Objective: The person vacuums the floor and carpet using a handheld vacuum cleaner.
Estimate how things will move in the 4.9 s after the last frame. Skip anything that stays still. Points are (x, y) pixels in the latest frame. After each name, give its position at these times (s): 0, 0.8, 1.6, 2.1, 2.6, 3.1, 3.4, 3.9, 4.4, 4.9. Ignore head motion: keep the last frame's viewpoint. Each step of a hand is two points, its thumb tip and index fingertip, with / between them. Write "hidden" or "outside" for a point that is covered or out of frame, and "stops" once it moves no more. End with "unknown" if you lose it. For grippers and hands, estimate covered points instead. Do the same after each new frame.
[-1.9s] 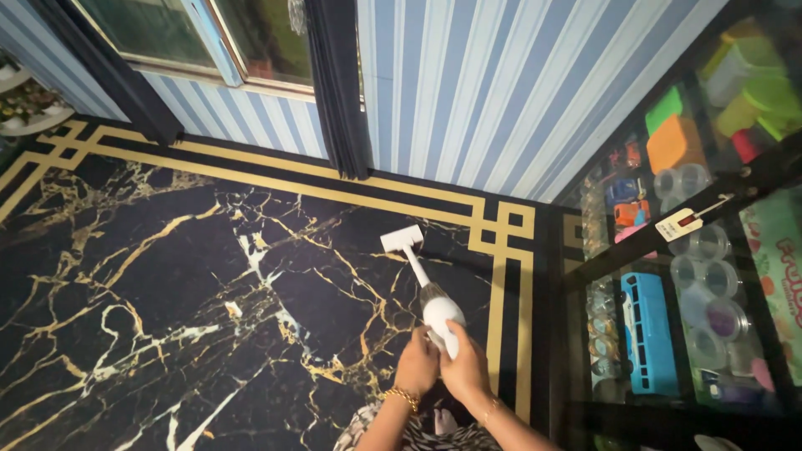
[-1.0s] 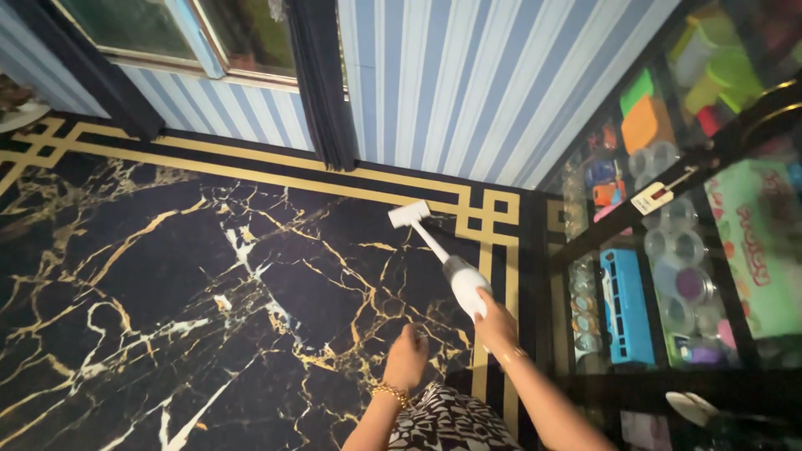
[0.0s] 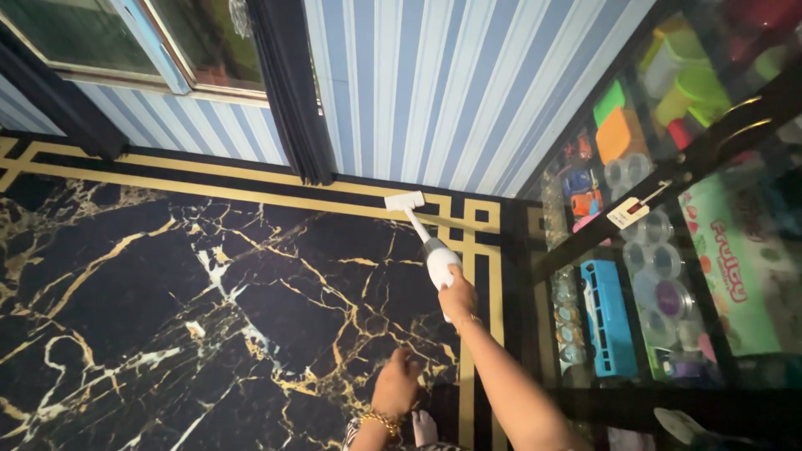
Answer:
white handheld vacuum cleaner: (435, 251) (494, 349) (506, 249) (546, 345) (546, 319) (540, 258) (563, 304) (563, 337) (553, 259) (544, 310)
left hand: (414, 364)/(408, 351) (454, 399)/(455, 385) (466, 380)/(461, 367) (511, 388)/(506, 377) (528, 388)/(521, 376) (506, 387)/(497, 376) (538, 384)/(529, 371) (540, 384)/(534, 372) (503, 375)/(496, 366) (529, 378)/(522, 367)
right hand: (444, 285)/(449, 267) (506, 409)/(515, 380) (515, 285)/(520, 266) (559, 390)/(566, 364) (551, 373)/(558, 350) (546, 294)/(551, 275) (576, 350)/(581, 327) (570, 396)/(580, 371) (557, 291)/(566, 274) (542, 359)/(553, 334)

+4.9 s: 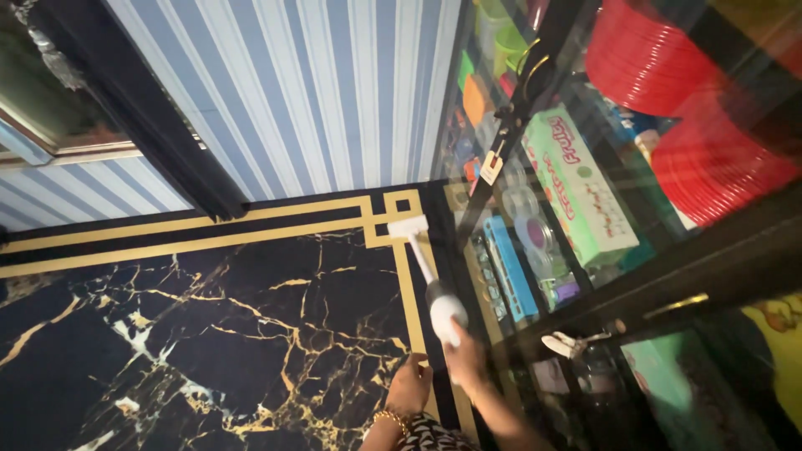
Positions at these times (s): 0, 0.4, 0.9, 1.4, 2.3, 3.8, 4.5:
white handheld vacuum cleaner: (439, 294) (433, 328) (408, 245) (396, 280) (361, 254) (296, 259) (300, 329)
left hand: (429, 367)/(424, 357) (428, 367)/(422, 358) (406, 353)/(402, 340) (401, 360)/(395, 348) (363, 368)/(362, 363) (296, 383)/(280, 364) (305, 356)/(297, 342)
right hand: (446, 342)/(452, 315) (446, 383)/(453, 350) (420, 282)/(424, 261) (407, 325)/(413, 299) (376, 291)/(378, 266) (314, 292)/(316, 267) (322, 387)/(324, 345)

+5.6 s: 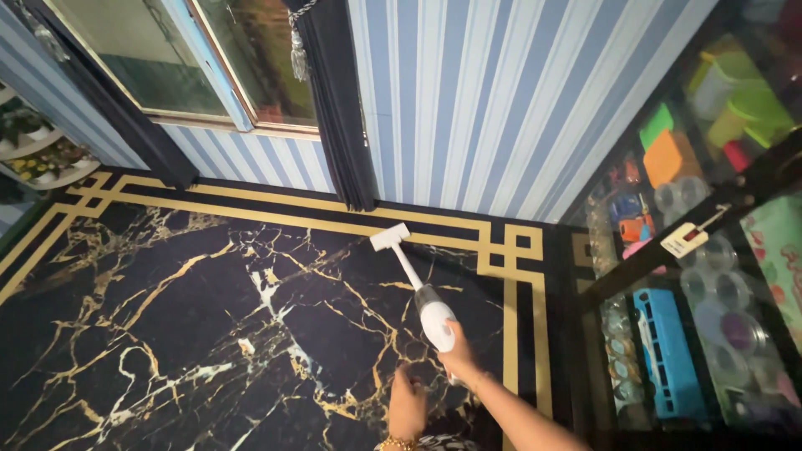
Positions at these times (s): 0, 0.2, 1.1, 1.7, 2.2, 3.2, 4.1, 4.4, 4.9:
white handheld vacuum cleaner: (427, 298) (431, 333) (388, 257) (400, 320) (387, 302) (399, 343) (352, 277) (367, 325) (363, 337)
left hand: (416, 385)/(406, 364) (427, 387)/(421, 365) (394, 372)/(387, 353) (405, 383)/(399, 367) (397, 385)/(391, 368) (405, 387)/(398, 373) (377, 403)/(369, 390) (390, 394)/(380, 373) (386, 394)/(377, 375)
right hand: (441, 355)/(445, 319) (455, 395)/(455, 355) (400, 295)/(402, 269) (417, 374)/(420, 339) (404, 350)/(409, 318) (442, 408)/(434, 368) (380, 316)/(374, 287) (407, 379)/(397, 343) (406, 389)/(393, 352)

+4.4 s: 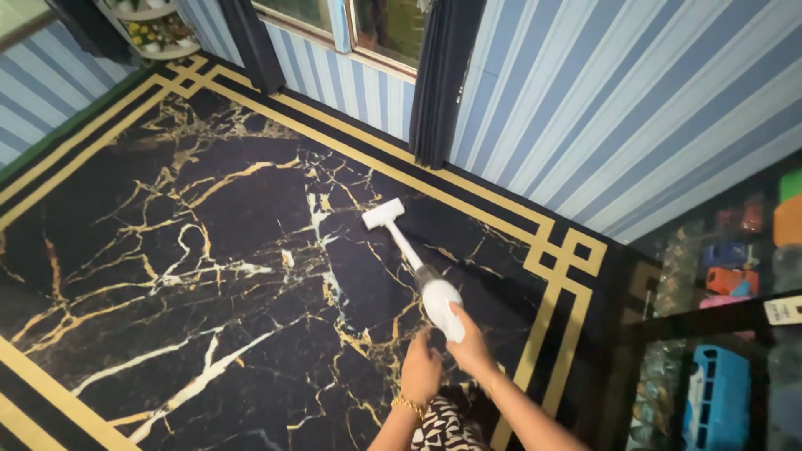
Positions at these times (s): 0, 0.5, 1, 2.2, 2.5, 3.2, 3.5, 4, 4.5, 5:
white handheld vacuum cleaner: (427, 278) (419, 288) (398, 231) (444, 229) (443, 226) (488, 311) (477, 267) (499, 264) (525, 334) (515, 257)
left hand: (432, 351)/(428, 328) (427, 348)/(422, 328) (405, 348)/(404, 328) (425, 346)/(424, 329) (431, 347)/(426, 333) (477, 348)/(480, 338) (463, 334)/(465, 333) (469, 314)/(481, 302) (527, 337)/(536, 324) (495, 319)/(503, 306)
right hand: (452, 343)/(452, 305) (446, 351)/(445, 312) (421, 275)/(419, 246) (460, 274)/(463, 247) (461, 268)/(462, 241) (498, 379)/(509, 346) (487, 321)/(495, 292) (515, 317)/(521, 287) (531, 408)/(546, 376) (516, 303)/(528, 275)

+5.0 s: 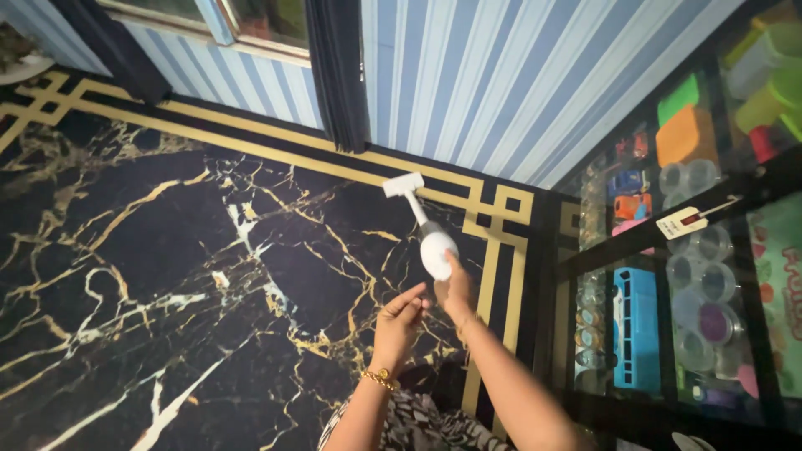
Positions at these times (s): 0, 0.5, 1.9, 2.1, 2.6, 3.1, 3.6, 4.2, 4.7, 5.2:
white handheld vacuum cleaner: (431, 234) (457, 260) (472, 267) (475, 307) (477, 276) (474, 233) (505, 310) (511, 269) (529, 257) (549, 325)
left hand: (417, 301)/(423, 287) (434, 305)/(445, 292) (477, 319)/(465, 300) (474, 322)/(478, 310) (437, 319)/(446, 312) (429, 297)/(429, 296) (485, 340)/(493, 335) (489, 334)/(491, 328) (511, 329)/(514, 326) (553, 360)/(554, 354)
right hand: (441, 278)/(447, 248) (476, 314)/(482, 283) (479, 322)/(488, 295) (476, 377)/(490, 341) (474, 335)/(485, 305) (477, 281)/(484, 253) (503, 369)/(518, 337) (510, 320)/(520, 294) (531, 301)/(540, 275) (547, 388)/(561, 359)

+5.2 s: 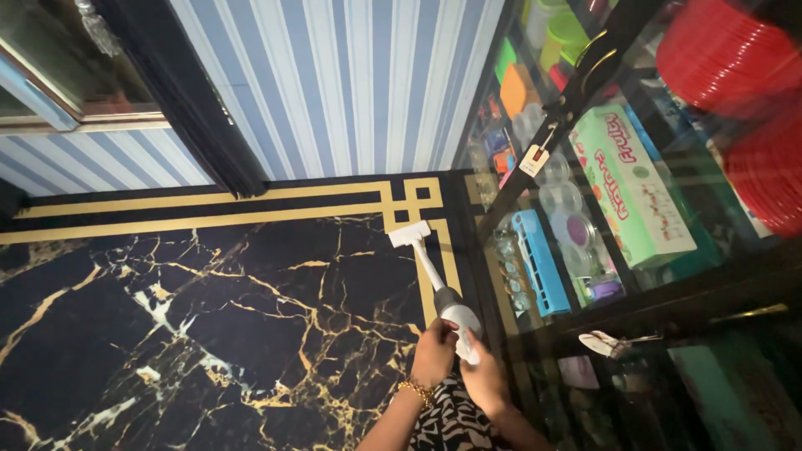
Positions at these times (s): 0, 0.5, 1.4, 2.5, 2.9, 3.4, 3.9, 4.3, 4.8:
white handheld vacuum cleaner: (449, 302) (435, 238) (497, 355) (477, 332) (455, 449) (429, 369) (410, 391) outside (343, 385)
left hand: (452, 334)/(452, 328) (417, 330)/(417, 325) (495, 423)/(494, 415) outside outside outside outside outside outside
right hand: (463, 360)/(467, 329) (443, 281)/(447, 256) (516, 420)/(521, 384) (487, 372)/(489, 339) outside (454, 426)/(451, 383) (445, 448)/(434, 401) outside (381, 434)/(375, 389)

